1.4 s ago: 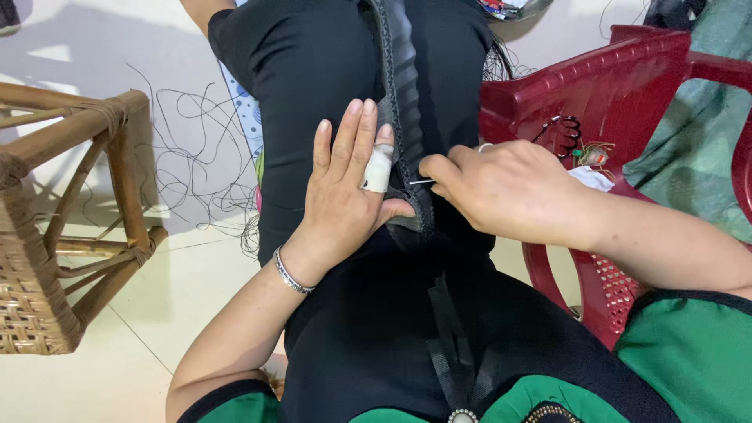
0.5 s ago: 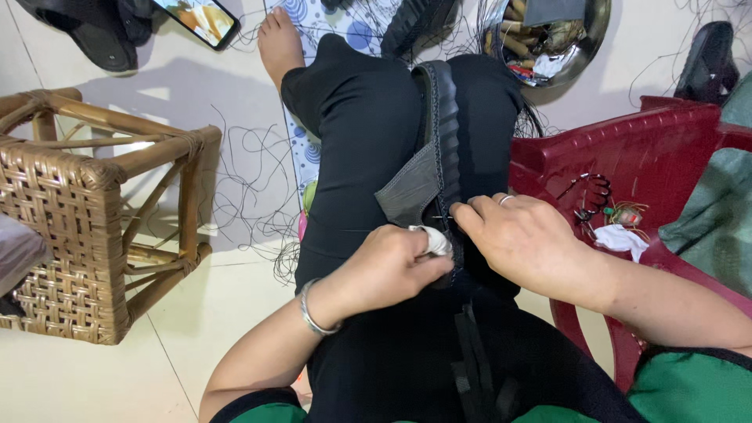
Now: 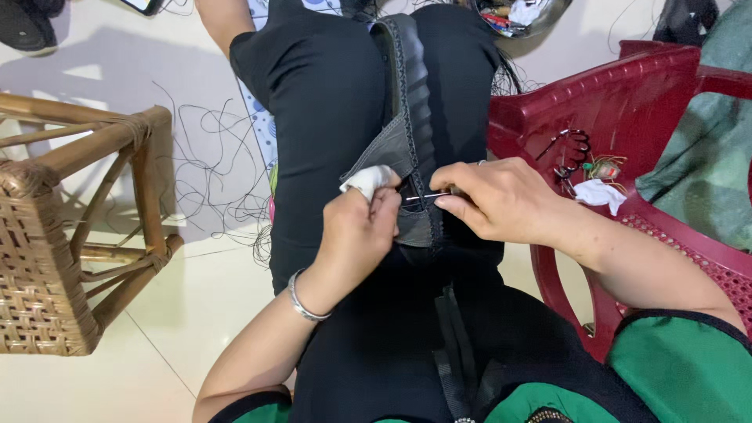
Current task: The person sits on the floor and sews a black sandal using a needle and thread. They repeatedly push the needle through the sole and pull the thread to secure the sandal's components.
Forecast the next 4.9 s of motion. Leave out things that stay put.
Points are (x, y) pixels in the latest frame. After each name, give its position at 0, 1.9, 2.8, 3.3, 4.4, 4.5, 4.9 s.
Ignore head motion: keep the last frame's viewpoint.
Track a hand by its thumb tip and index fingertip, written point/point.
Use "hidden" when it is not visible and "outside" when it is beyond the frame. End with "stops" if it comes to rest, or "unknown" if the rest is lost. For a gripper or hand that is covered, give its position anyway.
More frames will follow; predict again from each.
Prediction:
black sandal with grey strap: (407, 139) (416, 138) (423, 134) (415, 139) (419, 139) (417, 137) (417, 132)
sewing awl needle with handle: (442, 194) hidden (516, 184) (461, 188) (447, 184) (445, 186) (440, 183)
black sewing thread: (405, 200) (467, 186) (381, 204) (353, 210) hidden hidden hidden
left hand: (396, 196)/(397, 182) (326, 253)/(299, 262) (385, 198)/(370, 181) (131, 226)/(123, 233) (427, 204)/(410, 199) (420, 203)/(410, 208) (431, 206)/(430, 198)

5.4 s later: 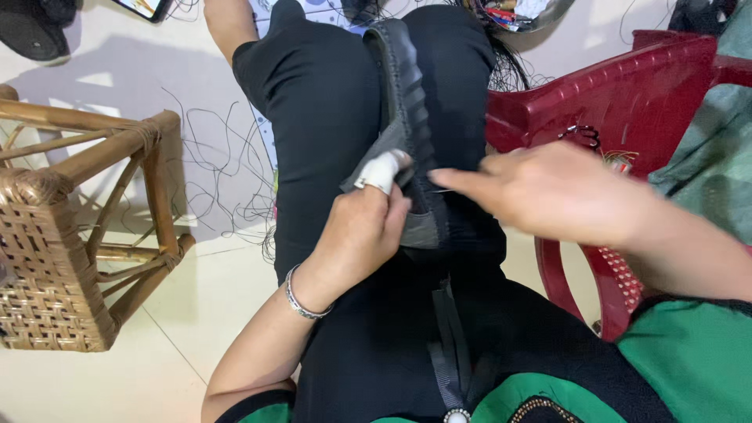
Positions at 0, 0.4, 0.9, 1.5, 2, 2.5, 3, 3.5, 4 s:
sewing awl needle with handle: (458, 188) (485, 183) (445, 218) (470, 191) (492, 166) (528, 153) (459, 188) (426, 190) (432, 185)
black sewing thread: hidden (451, 182) (418, 213) (454, 204) (320, 176) (304, 204) (333, 201) (366, 197) (406, 193)
left hand: (406, 204)/(406, 164) (405, 198)/(404, 168) (411, 206)/(405, 166) (310, 223)/(344, 219) (148, 114)/(204, 123) (154, 208)/(161, 208) (417, 215)/(391, 147) (432, 222)/(406, 139) (427, 228)/(400, 243)
right hand: (485, 189)/(450, 170) (459, 176)/(463, 205) (417, 208)/(415, 208) (585, 100)/(592, 80) (472, 150)/(472, 182) (515, 176)/(490, 130) (486, 190)/(435, 176) (432, 190)/(446, 178) (443, 186)/(445, 180)

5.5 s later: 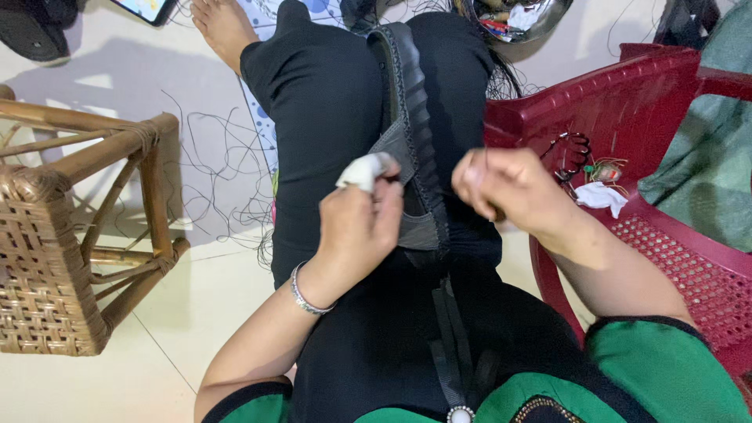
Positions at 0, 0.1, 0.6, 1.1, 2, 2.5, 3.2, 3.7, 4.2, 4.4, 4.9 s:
black sandal with grey strap: (410, 141) (408, 145) (408, 145) (408, 145) (406, 133) (406, 151) (445, 112) (419, 140) (413, 139) stops
sewing awl needle with handle: (489, 200) (495, 216) (522, 179) (549, 143) (492, 201) (455, 195) (499, 186) (474, 214) stops
black sewing thread: (432, 192) (431, 199) (454, 163) (325, 175) (336, 173) (308, 196) (330, 192) hidden hidden hidden hidden
left hand: (398, 188)/(394, 168) (372, 184)/(367, 170) (313, 183)/(313, 174) (187, 169)/(252, 132) (416, 220)/(404, 196) (62, 238)/(82, 249) (174, 217)/(165, 218) (393, 234)/(374, 200) (378, 221)/(360, 204) stops
right hand: (463, 181)/(467, 207) (463, 195)/(475, 221) (618, 65)/(613, 43) (510, 125)/(504, 105) (454, 190)/(435, 189) (421, 207)/(433, 137) (464, 187)/(500, 117) (444, 209)/(470, 150) (436, 211)/(462, 151) stops

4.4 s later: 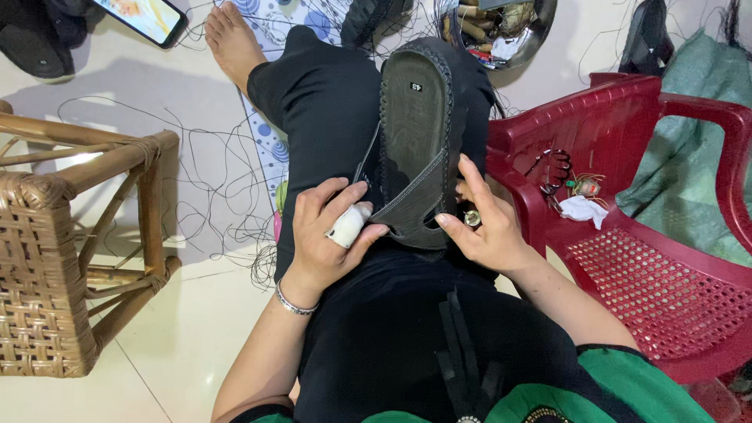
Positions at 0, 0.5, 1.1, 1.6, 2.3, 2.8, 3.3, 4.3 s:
black sandal with grey strap: (416, 148) (416, 147) (418, 156) (416, 154) (413, 145) (413, 162) (417, 166) (411, 156)
sewing awl needle with handle: (471, 217) (471, 217) (473, 225) (465, 207) (444, 206) (440, 209) (446, 208) (523, 191)
black sewing thread: hidden hidden hidden hidden hidden hidden (428, 214) (460, 202)
left hand: (387, 223)/(370, 208) (384, 222)/(370, 203) (426, 204)/(436, 167) (423, 188)/(428, 148) (418, 186)/(426, 145) (432, 235)/(413, 233) (424, 232)/(426, 226) (419, 226)/(407, 174)
right hand: (441, 216)/(464, 161) (440, 214)/(462, 159) (443, 223)/(457, 172) (477, 216)/(452, 202) (477, 207)/(449, 198) (447, 213)/(451, 208) (453, 211)/(445, 192) (506, 207)/(481, 179)

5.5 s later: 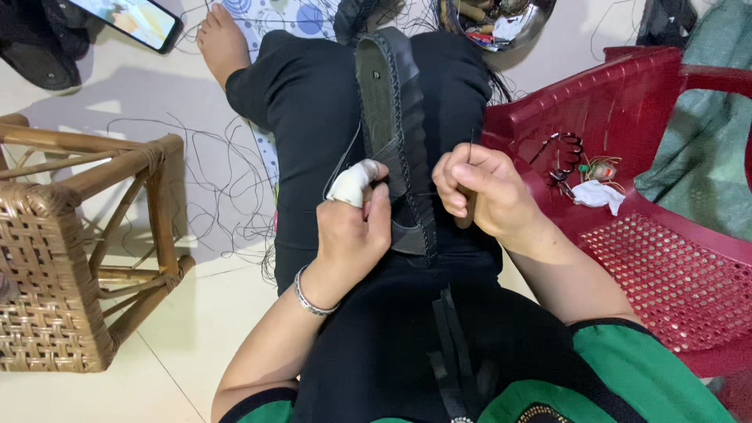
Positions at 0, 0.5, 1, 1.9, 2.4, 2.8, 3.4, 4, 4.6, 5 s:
sewing awl needle with handle: (468, 194) (444, 220) (468, 201) (518, 160) (479, 174) (452, 184) (410, 185) (419, 179) (432, 183) (539, 159)
black sewing thread: (432, 192) (379, 217) (446, 181) (447, 171) (299, 240) hidden hidden hidden (403, 189) (445, 177)
left hand: (381, 182)/(384, 168) (362, 213)/(348, 183) (302, 244)/(303, 253) (307, 132)/(329, 129) (159, 259)/(143, 276) (381, 192)/(360, 162) (391, 166)/(359, 156) (432, 242)/(426, 242) (394, 210)/(388, 173) (395, 199)/(385, 165)
right hand: (455, 172)/(453, 187) (408, 214)/(393, 209) (742, 86)/outside (514, 130)/(486, 158) (510, 171)/(491, 138) (462, 190)/(433, 185) (421, 188)/(434, 176) (432, 193)/(427, 177) (435, 184)/(418, 161) (527, 178)/(485, 129)

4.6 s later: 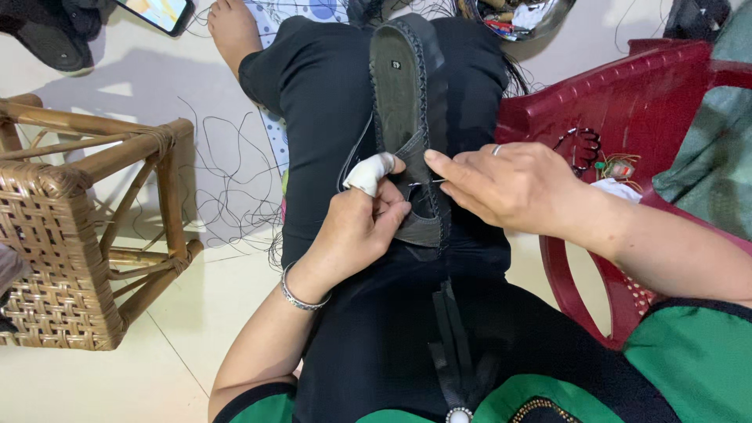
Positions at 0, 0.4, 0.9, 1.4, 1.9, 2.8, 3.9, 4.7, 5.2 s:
black sandal with grey strap: (408, 133) (409, 134) (397, 138) (406, 154) (402, 150) (401, 138) (401, 138) (405, 127) (405, 130)
sewing awl needle with handle: (443, 181) (555, 161) (488, 164) (472, 192) (473, 205) (715, 83) hidden (470, 174) (420, 179)
black sewing thread: (414, 186) (456, 175) hidden hidden hidden (453, 178) (307, 168) hidden hidden
left hand: (403, 207)/(399, 168) (405, 196)/(396, 160) (429, 184)/(409, 144) (401, 177)/(390, 139) (387, 175)/(383, 149) (324, 207)/(324, 201) (142, 92)/(166, 120) (420, 224)/(400, 148) (422, 219)/(395, 149)
right hand: (447, 182)/(430, 158) (542, 179)/(500, 127) (448, 159)/(447, 169) (446, 162)/(436, 170) (443, 173)/(438, 186) (741, 42)/(718, 55) (522, 93)/(519, 95) (490, 189)/(432, 169) (429, 185)/(429, 173)

